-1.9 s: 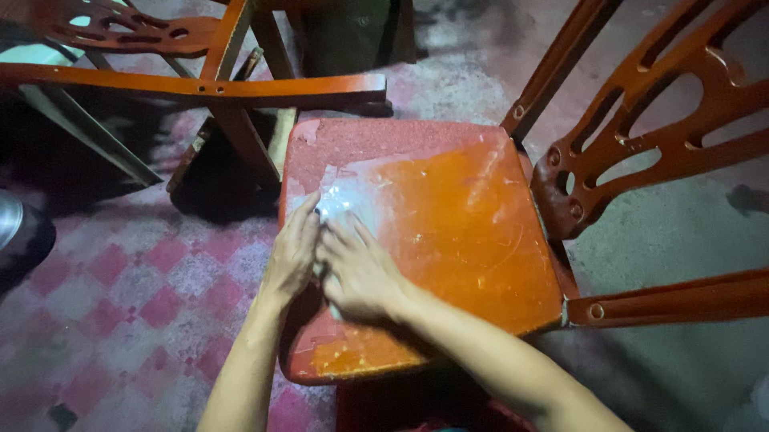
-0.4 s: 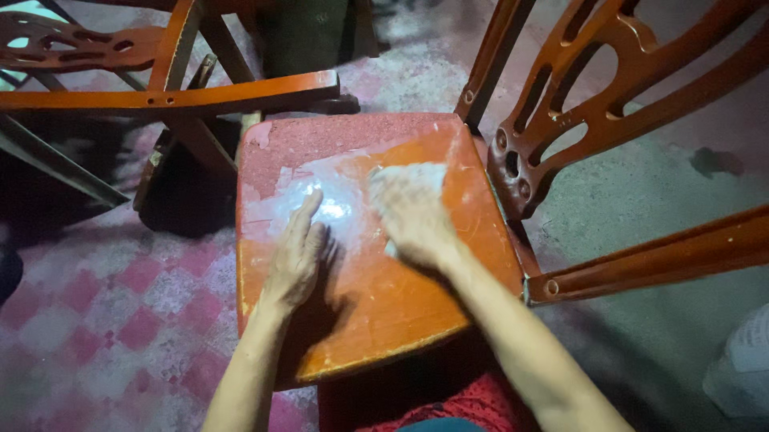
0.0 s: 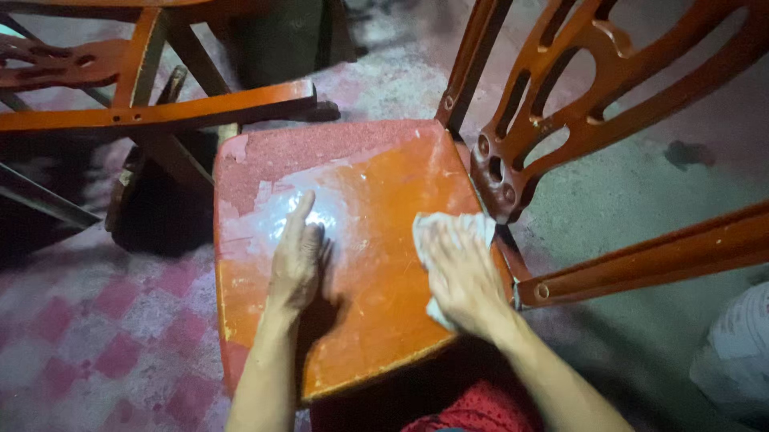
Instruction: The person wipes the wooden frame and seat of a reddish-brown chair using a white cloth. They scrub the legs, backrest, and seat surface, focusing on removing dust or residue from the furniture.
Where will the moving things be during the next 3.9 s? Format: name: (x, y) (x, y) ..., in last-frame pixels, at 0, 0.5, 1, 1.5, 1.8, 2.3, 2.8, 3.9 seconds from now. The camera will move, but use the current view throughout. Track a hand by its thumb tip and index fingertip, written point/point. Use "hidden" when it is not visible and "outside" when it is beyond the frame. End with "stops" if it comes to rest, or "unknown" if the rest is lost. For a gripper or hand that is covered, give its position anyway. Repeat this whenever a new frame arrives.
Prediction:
white cloth: (452, 252) (418, 197) (435, 172) (277, 283) (399, 236) (299, 285) (425, 180) hidden
left hand: (314, 223)/(306, 191) (304, 226)/(292, 196) (281, 242)/(269, 208) (224, 237)/(222, 204) (226, 250)/(221, 217) (261, 247)/(252, 215) (360, 224)/(349, 190) unknown
right hand: (435, 271)/(426, 231) (398, 217)/(391, 186) (412, 181)/(420, 146) (275, 315)/(261, 284) (393, 264)/(371, 230) (307, 303)/(281, 272) (407, 192)/(411, 161) unknown

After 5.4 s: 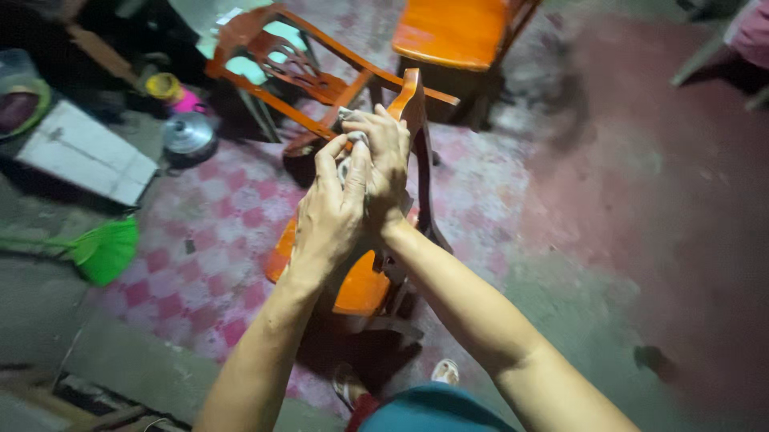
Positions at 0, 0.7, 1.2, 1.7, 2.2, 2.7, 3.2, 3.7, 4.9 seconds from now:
white cloth: (356, 142) (177, 71) (253, 59) (199, 59) (170, 66) (186, 55) (212, 32) (158, 20) (148, 94)
left hand: (360, 157)/(343, 135) (172, 121)/(123, 84) (137, 56)/(129, 57) (119, 36)/(128, 42) (116, 33)/(109, 16) (90, 32)/(107, 24) (92, 32)/(109, 24) (92, 29)/(106, 22) (80, 34)/(100, 27)
right hand: (353, 142)/(348, 125) (171, 78)/(166, 35) (245, 33)/(257, 2) (184, 59)/(184, 18) (153, 98)/(149, 53) (184, 55)/(179, 19) (207, 18)/outside (136, 21)/(141, 20) (139, 127)/(132, 79)

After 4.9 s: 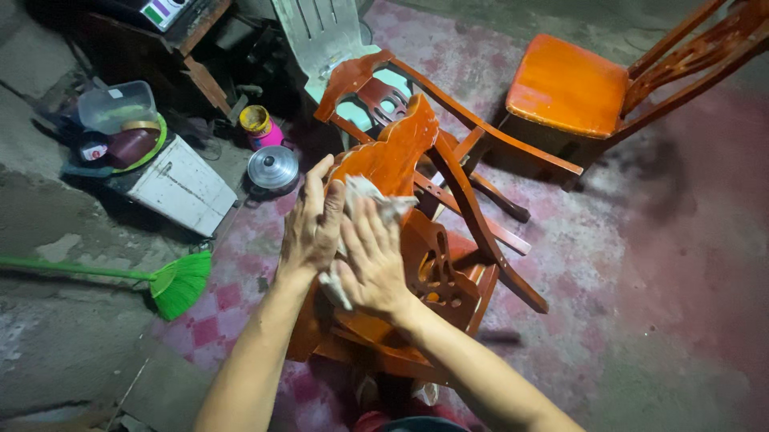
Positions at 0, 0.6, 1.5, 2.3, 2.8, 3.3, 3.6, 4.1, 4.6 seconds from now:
white cloth: (361, 228) (389, 200) (346, 248) (362, 236) (324, 290) (397, 221) (382, 212) (433, 170) (469, 160)
left hand: (336, 187)/(326, 158) (334, 188)/(323, 159) (309, 216)/(335, 192) (290, 256)/(301, 202) (279, 288)/(298, 216) (360, 240)/(323, 182) (360, 175)/(352, 169) (404, 207)/(391, 176) (412, 211)/(397, 168)
right hand: (343, 260)/(353, 215) (382, 196)/(401, 164) (321, 293)/(324, 243) (344, 252)/(363, 208) (304, 312)/(326, 270) (392, 221)/(414, 193) (372, 226)/(387, 186) (438, 170)/(445, 140) (474, 154)/(469, 142)

